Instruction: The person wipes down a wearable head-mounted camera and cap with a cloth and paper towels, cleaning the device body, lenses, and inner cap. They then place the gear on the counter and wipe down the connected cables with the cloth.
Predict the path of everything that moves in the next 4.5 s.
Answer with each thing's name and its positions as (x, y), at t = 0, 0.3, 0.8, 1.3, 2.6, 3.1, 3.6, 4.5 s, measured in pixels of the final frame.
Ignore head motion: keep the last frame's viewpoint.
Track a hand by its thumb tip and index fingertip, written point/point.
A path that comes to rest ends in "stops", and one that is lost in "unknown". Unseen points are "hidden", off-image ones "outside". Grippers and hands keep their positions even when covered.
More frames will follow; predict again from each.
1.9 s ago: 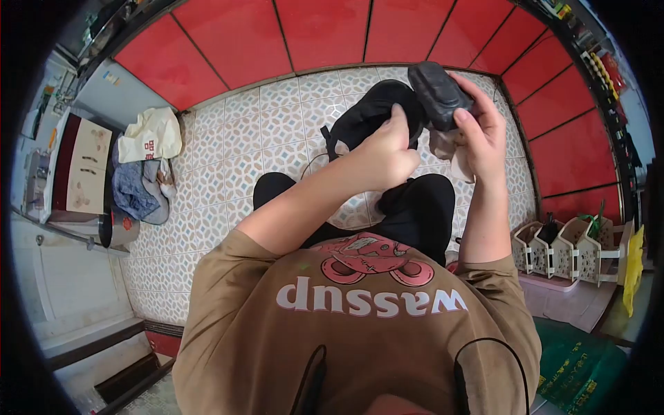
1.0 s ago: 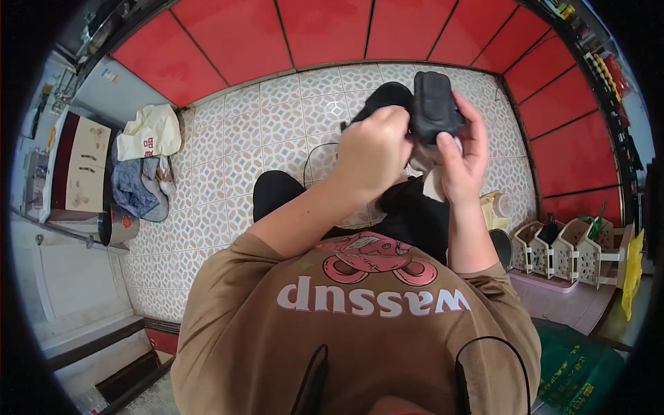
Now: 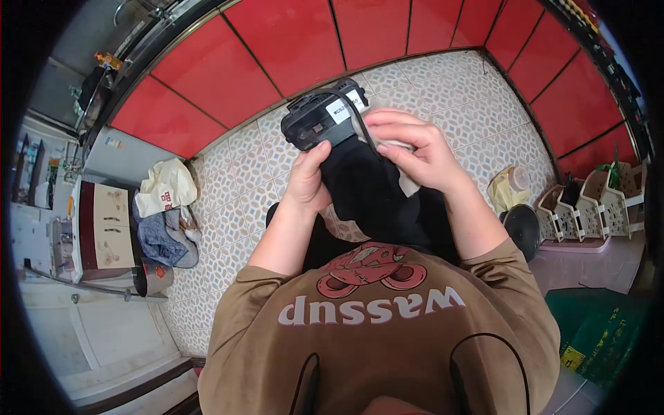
black cap with mounted camera: (348, 150) (345, 149) (349, 140) (358, 106) (379, 203) (380, 149) (383, 163) (374, 166)
beige wiping cloth: (399, 166) (400, 150) (390, 146) (338, 143) (343, 132) (391, 104) (443, 111) (406, 149)
left hand: (328, 143)/(345, 127) (324, 143)/(339, 126) (336, 133)/(343, 115) (361, 150)/(366, 134) (377, 155)/(376, 136) (376, 155)/(375, 130) (364, 167)/(369, 134) (365, 162)/(362, 133)
right hand: (388, 144)/(376, 131) (407, 155)/(392, 149) (408, 157)/(389, 147) (364, 159)/(349, 150) (368, 158)/(350, 145) (402, 126)/(391, 108) (453, 104)/(440, 80) (421, 148)/(407, 124)

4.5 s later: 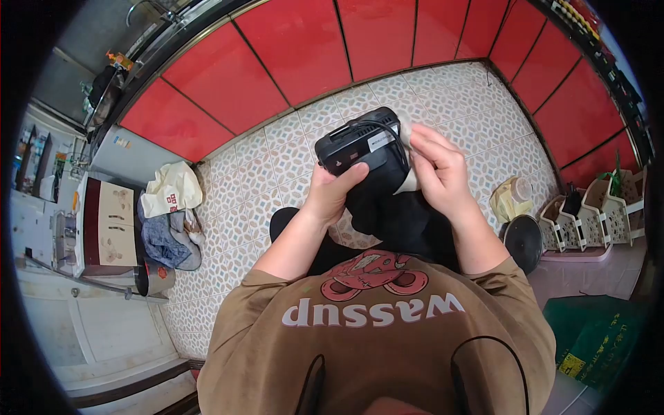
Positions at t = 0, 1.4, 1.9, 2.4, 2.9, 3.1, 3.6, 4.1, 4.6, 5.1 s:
black cap with mounted camera: (376, 171) (385, 192) (385, 194) (355, 156) (352, 146) (351, 145) (349, 145) (348, 148) (356, 151) (355, 149)
beige wiping cloth: (407, 156) (402, 155) (378, 165) (433, 179) (406, 163) (402, 181) (399, 177) (394, 183) (431, 163) (382, 194)
black camera cover: hidden (373, 172) (392, 179) (394, 173) (392, 162) (391, 163) (392, 154) (396, 152) (407, 187) (400, 177)
left hand: (368, 166)/(365, 139) (382, 193)/(383, 175) (376, 195)/(376, 180) (371, 194)/(362, 181) (372, 184)/(368, 166) (369, 182)/(367, 168) (367, 180)/(367, 169) (371, 188)/(367, 175) (376, 196)/(375, 188) (375, 194)/(374, 188)
right hand: (421, 154)/(408, 131) (429, 167)/(401, 164) (397, 162)/(378, 161) (410, 148)/(403, 150) (415, 171)/(412, 164) (412, 186)/(406, 179) (404, 197)/(394, 187) (396, 205)/(389, 192) (442, 171)/(437, 159) (398, 199)/(391, 191)

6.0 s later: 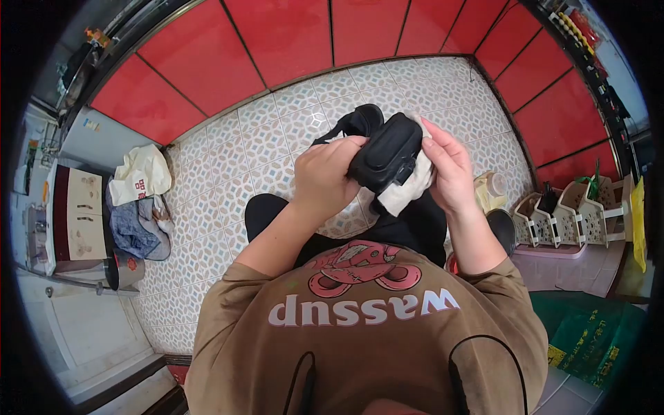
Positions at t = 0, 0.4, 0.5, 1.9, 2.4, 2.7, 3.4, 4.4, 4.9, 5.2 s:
black cap with mounted camera: (361, 127) (368, 170) (374, 172) (372, 184) (371, 179) (371, 171) (363, 173) (353, 173) (356, 152) (360, 152)
beige wiping cloth: (412, 182) (422, 187) (434, 166) (434, 159) (408, 174) (397, 154) (383, 124) (368, 137) (425, 152) (416, 167)
black camera cover: (386, 150) (367, 130) (371, 130) (368, 145) (364, 132) (357, 123) (353, 116) (358, 108) hidden hidden
left hand: (360, 167)/(365, 146) (355, 164)/(350, 138) (359, 167)/(353, 137) (359, 167)/(362, 134) (361, 164)/(355, 130) (365, 159)/(361, 136) (365, 149)/(359, 130) (359, 142)/(348, 115) (346, 140)/(348, 112) (341, 141)/(350, 111)
right hand: (423, 143)/(411, 124) (432, 157)/(427, 136) (442, 149)/(437, 130) (434, 146)/(433, 138) (413, 149)/(409, 142) (406, 141)/(403, 130) (393, 133)/(389, 119) (381, 150)/(360, 138) (437, 113)/(423, 106) (411, 116)/(392, 108)

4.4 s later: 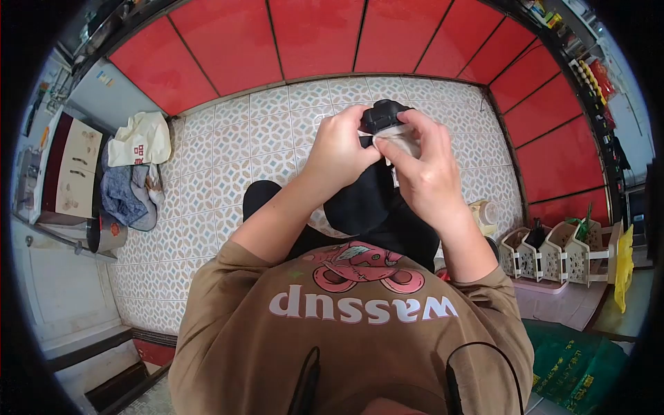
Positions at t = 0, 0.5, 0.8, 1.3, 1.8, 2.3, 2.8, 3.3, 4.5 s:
black cap with mounted camera: (371, 171) (382, 151) (386, 151) (388, 151) (379, 149) (373, 149) (375, 148) (376, 151) (384, 160)
beige wiping cloth: (396, 139) (439, 165) (431, 177) (427, 175) (429, 175) (431, 176) (454, 178) (421, 150) (427, 165)
left hand: (383, 143)/(377, 116) (377, 138)/(380, 113) (373, 137)/(383, 112) (383, 164)/(386, 115) (375, 158)/(381, 118) (371, 155)/(372, 116) (364, 130)/(369, 115) (363, 134)/(370, 120) (375, 140)/(380, 126)
right hand: (404, 154)/(389, 138) (456, 132)/(445, 123) (435, 129)/(419, 118) (430, 131)/(417, 121) (428, 164)/(429, 140) (436, 147)/(439, 146) (461, 145)/(463, 138) (422, 129)/(426, 121) (430, 147)/(432, 132)

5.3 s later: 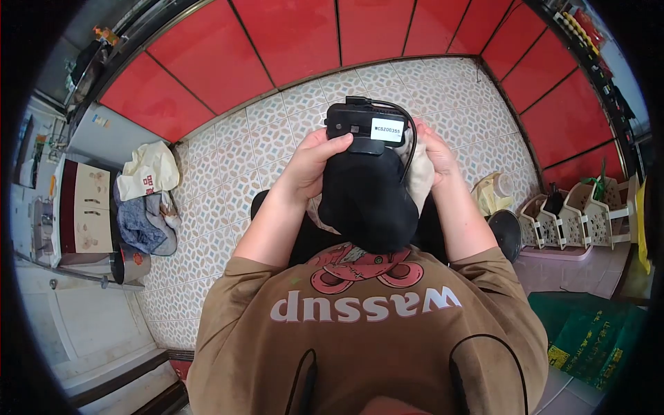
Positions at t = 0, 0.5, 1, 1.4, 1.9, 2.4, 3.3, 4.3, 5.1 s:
black cap with mounted camera: (367, 157) (373, 154) (369, 154) (368, 156) (369, 154) (363, 156) (369, 149) (349, 144) (249, 26)
beige wiping cloth: (418, 171) (430, 117) (399, 128) (376, 136) (373, 138) (371, 139) (404, 157) (422, 171) (283, 12)
black camera cover: hidden hidden hidden hidden hidden hidden hidden (348, 103) (260, 8)
left hand: (351, 140)/(363, 132) (359, 136)/(370, 129) (357, 136)/(365, 129) (363, 135)/(367, 122) (359, 137)/(362, 122) (347, 126)/(363, 123) (349, 126)/(360, 115) (341, 149)/(332, 119) (243, 26)/(251, 19)
right hand: (409, 130)/(403, 120) (419, 115)/(419, 106) (431, 130)/(427, 124) (392, 153)/(385, 142) (402, 151)/(396, 140) (382, 150)/(379, 141) (401, 141)/(401, 133) (415, 140)/(416, 112) (270, 17)/outside

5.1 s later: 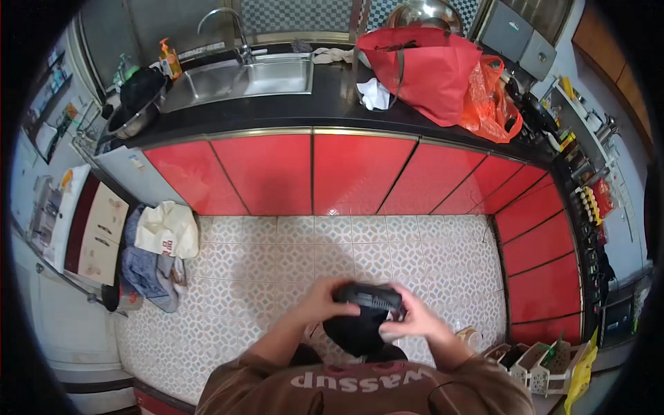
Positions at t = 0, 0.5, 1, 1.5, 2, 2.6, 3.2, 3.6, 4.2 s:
black cap with mounted camera: (361, 315) (320, 159) (327, 90) (314, 58) (322, 54) (317, 51) (288, 49) (285, 49) (304, 42)
beige wiping cloth: (391, 332) (345, 212) (355, 112) (333, 64) (337, 59) (361, 46) (346, 106) (354, 118) (343, 38)
black camera cover: (371, 292) (339, 119) (332, 77) (328, 50) (336, 44) (350, 32) (342, 90) (351, 89) hidden
left hand: (357, 313)/(357, 284) (312, 153)/(290, 119) (328, 77)/(332, 82) (326, 75)/(324, 40) (333, 74)/(328, 39) (321, 67)/(316, 34) (283, 58)/(282, 36) (284, 60)/(283, 35) (303, 54)/(310, 27)
right hand: (380, 326)/(382, 287) (332, 182)/(365, 124) (342, 99)/(346, 74) (329, 59)/(338, 29) (337, 61)/(332, 28) (362, 30)/(342, 29) (351, 83)/(342, 86) (355, 89)/(371, 86) (360, 28)/(355, 24)

